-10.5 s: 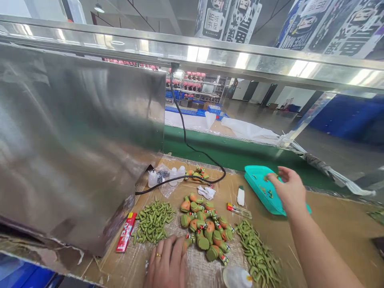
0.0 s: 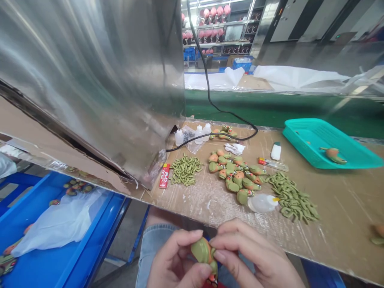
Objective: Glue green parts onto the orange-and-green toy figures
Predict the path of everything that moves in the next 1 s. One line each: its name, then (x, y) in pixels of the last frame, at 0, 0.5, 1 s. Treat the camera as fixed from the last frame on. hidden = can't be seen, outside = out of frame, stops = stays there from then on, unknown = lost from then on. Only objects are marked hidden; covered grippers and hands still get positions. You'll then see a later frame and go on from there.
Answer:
orange-and-green toy figure: (205, 255) (217, 264) (230, 273)

